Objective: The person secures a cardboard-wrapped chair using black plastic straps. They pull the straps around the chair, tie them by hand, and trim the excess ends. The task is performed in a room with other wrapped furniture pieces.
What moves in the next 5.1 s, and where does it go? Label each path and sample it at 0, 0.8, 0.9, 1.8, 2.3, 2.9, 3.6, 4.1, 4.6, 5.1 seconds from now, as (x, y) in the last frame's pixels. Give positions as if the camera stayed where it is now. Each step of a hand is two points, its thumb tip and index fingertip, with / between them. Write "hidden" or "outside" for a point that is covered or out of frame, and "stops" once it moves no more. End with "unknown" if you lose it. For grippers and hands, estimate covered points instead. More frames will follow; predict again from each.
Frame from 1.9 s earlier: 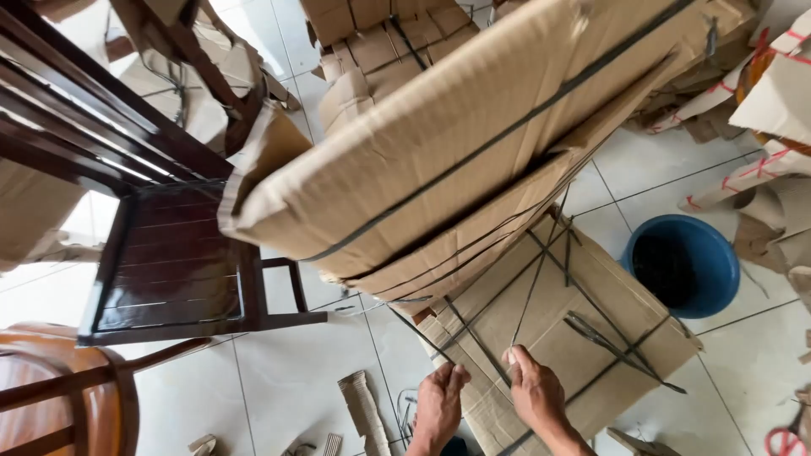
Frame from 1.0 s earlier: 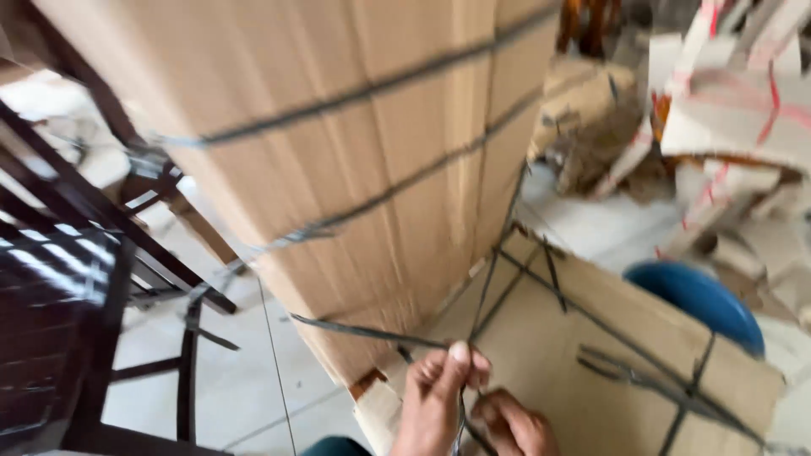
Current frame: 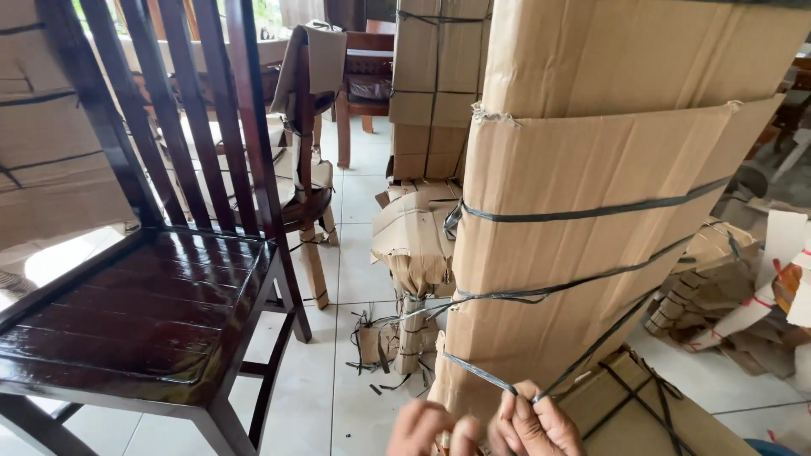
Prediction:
black plastic strap: (577, 362) (575, 364) (579, 365) (586, 364) (568, 346) (596, 356) (578, 365) (578, 361) (601, 347) (579, 370)
left hand: (470, 422)/(466, 426) (467, 298)/(466, 302) (454, 289)/(450, 301) (481, 385)/(502, 390) (480, 381)/(506, 394) (499, 389)/(517, 393) (503, 396)/(502, 420) (491, 406)/(505, 420) (497, 416)/(500, 412) (489, 409)/(504, 429)
right hand: (519, 400)/(502, 418) (510, 414)/(500, 428) (512, 416)/(500, 432) (506, 415)/(486, 412) (476, 429)/(479, 423) (557, 431)/(534, 420) (513, 436)/(505, 446) (522, 407)/(516, 422) (558, 423)/(551, 384) outside

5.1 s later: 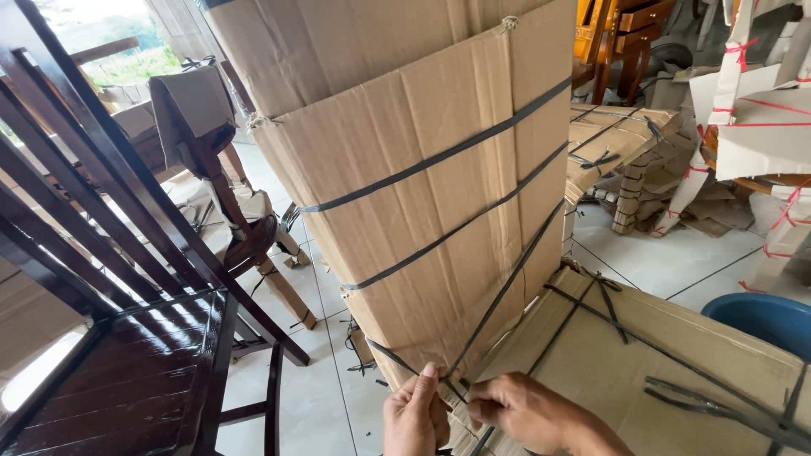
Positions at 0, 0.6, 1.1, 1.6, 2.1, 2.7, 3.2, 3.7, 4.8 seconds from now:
black plastic strap: (494, 301) (503, 280) (513, 273) (479, 299) (469, 290) (468, 278) (463, 281) (462, 290) (466, 288)
left hand: (430, 367)/(449, 379) (433, 366)/(446, 357) (430, 369)/(444, 364) (412, 370)/(413, 379) (380, 354)/(379, 357) (332, 325)/(342, 359) (339, 332)/(336, 365) (367, 325)/(361, 349) (381, 379)/(387, 370)
right hand: (468, 406)/(480, 426) (473, 346)/(463, 330) (465, 349)/(431, 355) (483, 327)/(482, 342) (341, 418)/(362, 432) (428, 304)/(434, 336) (418, 320)/(423, 334) (411, 352)/(416, 379) (400, 387)/(383, 351)

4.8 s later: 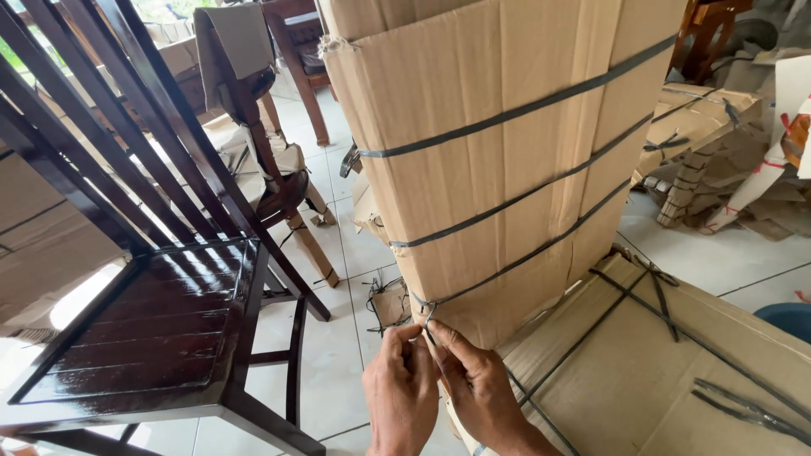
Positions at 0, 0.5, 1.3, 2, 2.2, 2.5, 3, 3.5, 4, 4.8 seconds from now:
left hand: (420, 345)/(426, 337) (414, 335)/(418, 349) (411, 340)/(407, 334) (414, 340)/(409, 339) (408, 342)/(405, 360) (402, 339)/(406, 354) (367, 318)/(373, 341) (389, 298)/(391, 325) (431, 308)/(425, 315) (387, 274)/(392, 286)
right hand: (439, 355)/(424, 317) (440, 363)/(419, 321) (426, 343)/(423, 318) (422, 326)/(418, 337) (437, 316)/(430, 331) (471, 293)/(470, 297) (464, 300)/(461, 303) (478, 290)/(477, 293) (515, 348)/(508, 341) (498, 383)/(483, 380)

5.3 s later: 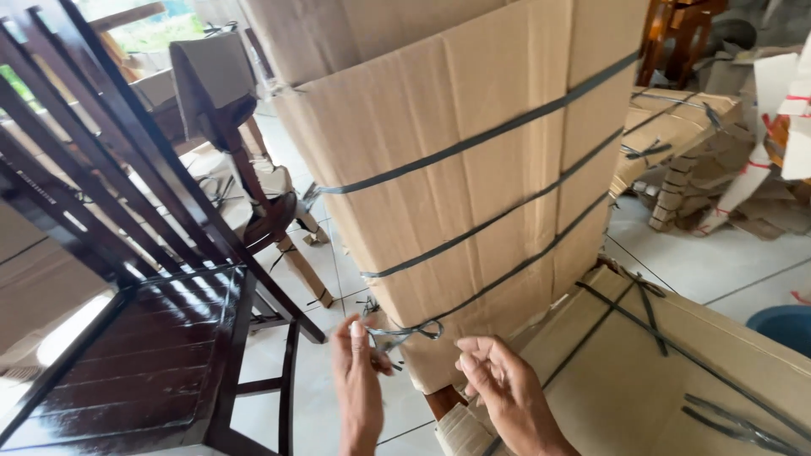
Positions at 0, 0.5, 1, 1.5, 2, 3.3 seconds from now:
small dark cutter blade: hidden (377, 395) (367, 317) (398, 386) (354, 355) (375, 314)
left hand: (356, 327)/(371, 323) (353, 343)/(379, 343) (354, 297)/(360, 328) (373, 379)/(395, 355) (371, 323)/(386, 317) (394, 281)/(402, 277)
right hand: (467, 361)/(456, 354) (431, 331)/(418, 346) (447, 330)/(445, 346) (513, 366)/(496, 361) (530, 368)/(514, 365) (513, 383)/(492, 385)

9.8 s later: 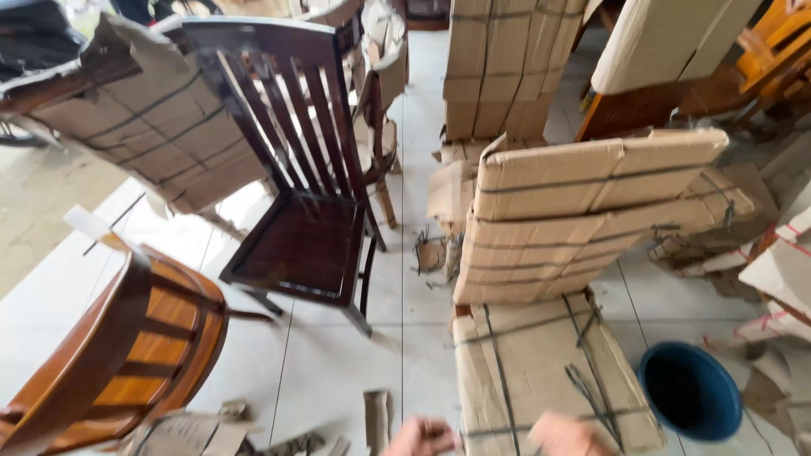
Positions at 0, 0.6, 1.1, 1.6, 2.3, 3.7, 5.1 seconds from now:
black plastic strap: (494, 432) (520, 427) (568, 298) (616, 148) (581, 136) (646, 256) (491, 313)
small dark cutter blade: hidden hidden (462, 296) (464, 164) hidden hidden hidden
right hand: (561, 427)/(551, 429) (542, 434)/(552, 386) (669, 304)/(661, 315) (738, 148)/(730, 156) (692, 126)/(682, 143) (647, 299)/(637, 294) (500, 334)/(498, 343)

